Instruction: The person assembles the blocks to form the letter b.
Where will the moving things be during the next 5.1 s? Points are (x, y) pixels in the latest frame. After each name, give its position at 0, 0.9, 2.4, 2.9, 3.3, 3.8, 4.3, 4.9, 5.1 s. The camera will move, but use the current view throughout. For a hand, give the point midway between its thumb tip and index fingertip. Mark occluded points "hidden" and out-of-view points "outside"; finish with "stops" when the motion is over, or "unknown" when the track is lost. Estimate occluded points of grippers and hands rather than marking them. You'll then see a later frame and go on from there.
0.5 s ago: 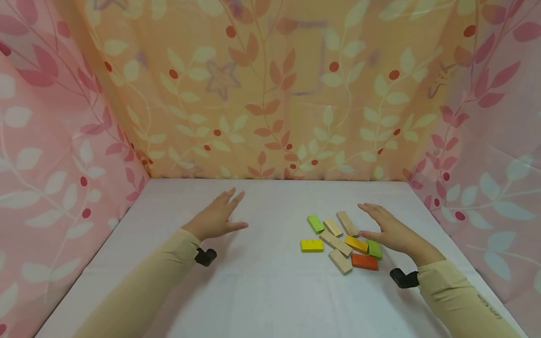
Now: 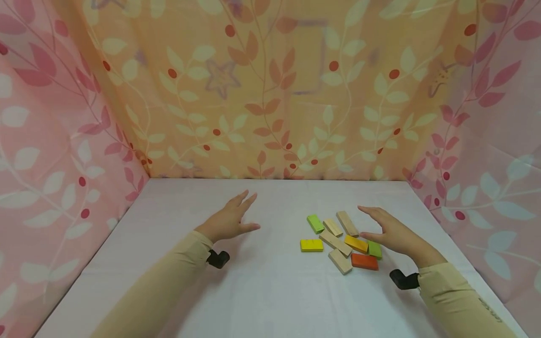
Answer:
left hand: (256, 211) (275, 221) (307, 242) (313, 242) (315, 246) (315, 249) (317, 249) (314, 247) (312, 247)
right hand: (359, 222) (360, 228) (360, 244) (361, 247) stops

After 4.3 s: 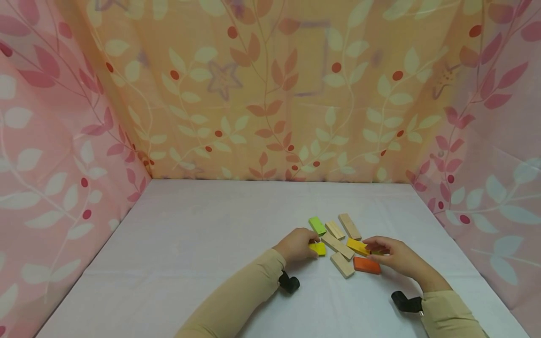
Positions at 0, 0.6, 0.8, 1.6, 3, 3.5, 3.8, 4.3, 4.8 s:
yellow block: (318, 249) (314, 251) (312, 251) (296, 244) (263, 251) (256, 255) stops
left hand: (318, 251) (316, 250) (314, 250) (295, 243) (259, 248) (252, 254) stops
right hand: (364, 252) (364, 253) (364, 253) (362, 254) (361, 256) (361, 257) (361, 261) (363, 266) (362, 268)

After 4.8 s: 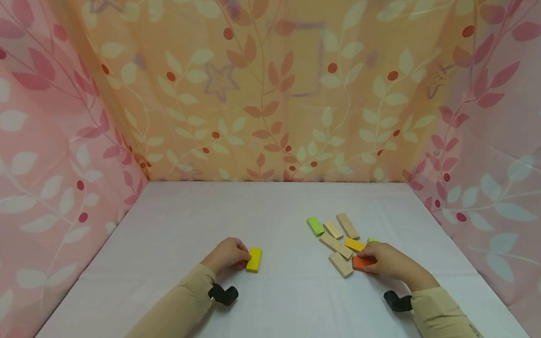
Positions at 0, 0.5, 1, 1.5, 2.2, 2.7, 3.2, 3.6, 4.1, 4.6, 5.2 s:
red-orange block: (363, 264) (363, 265) (363, 268) (359, 262) (335, 246) (314, 239) (292, 232) (276, 233) (264, 235) (259, 239) (256, 241)
left hand: (248, 257) (251, 259) (252, 261) (252, 260) (248, 254) (245, 248) (241, 246) stops
right hand: (360, 268) (360, 270) (361, 272) (357, 260) (334, 245) (312, 237) (292, 230) (275, 231) (262, 233) (260, 236) (258, 236)

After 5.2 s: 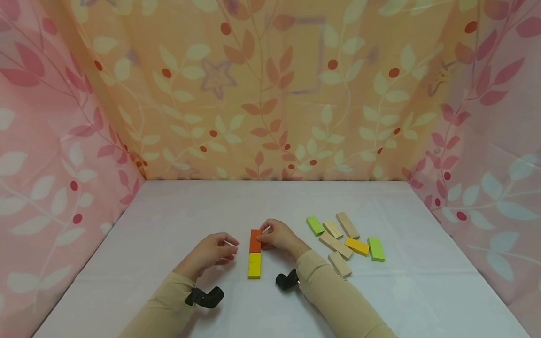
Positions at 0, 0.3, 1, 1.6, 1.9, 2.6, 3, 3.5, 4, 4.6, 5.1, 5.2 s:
left hand: (236, 249) (236, 249) (236, 249) (240, 241) (249, 234) (279, 226) (298, 226) (319, 235) (328, 240) (327, 242) (324, 247) (324, 248)
right hand: (257, 237) (256, 237) (257, 239) (258, 239) (264, 234) (297, 214) (318, 209) (332, 208) (339, 209) stops

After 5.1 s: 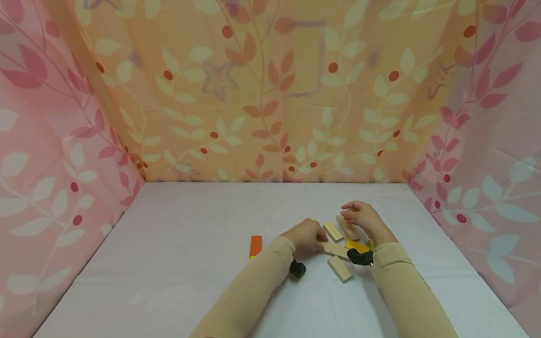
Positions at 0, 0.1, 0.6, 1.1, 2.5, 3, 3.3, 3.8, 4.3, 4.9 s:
long plain wooden block: (335, 250) (335, 250) (334, 250) (328, 250) (271, 204) (259, 203) (256, 210) (255, 218) (256, 219) (257, 221)
left hand: (325, 249) (325, 250) (325, 251) (317, 248) (266, 209) (257, 208) (253, 213) (253, 221) (253, 221) (254, 225)
right hand: (342, 211) (342, 211) (343, 210) (345, 210) (348, 214) (349, 217) (348, 219) (347, 223) stops

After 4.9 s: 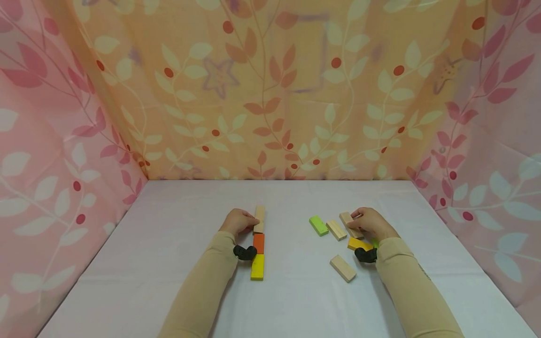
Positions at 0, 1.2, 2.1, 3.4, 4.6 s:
long plain wooden block: (351, 224) (348, 224) (336, 210) (271, 192) (262, 195)
left hand: (256, 224) (249, 221) (242, 220) (232, 227) (226, 227)
right hand: (349, 223) (348, 225) (336, 209) (273, 193) (265, 197)

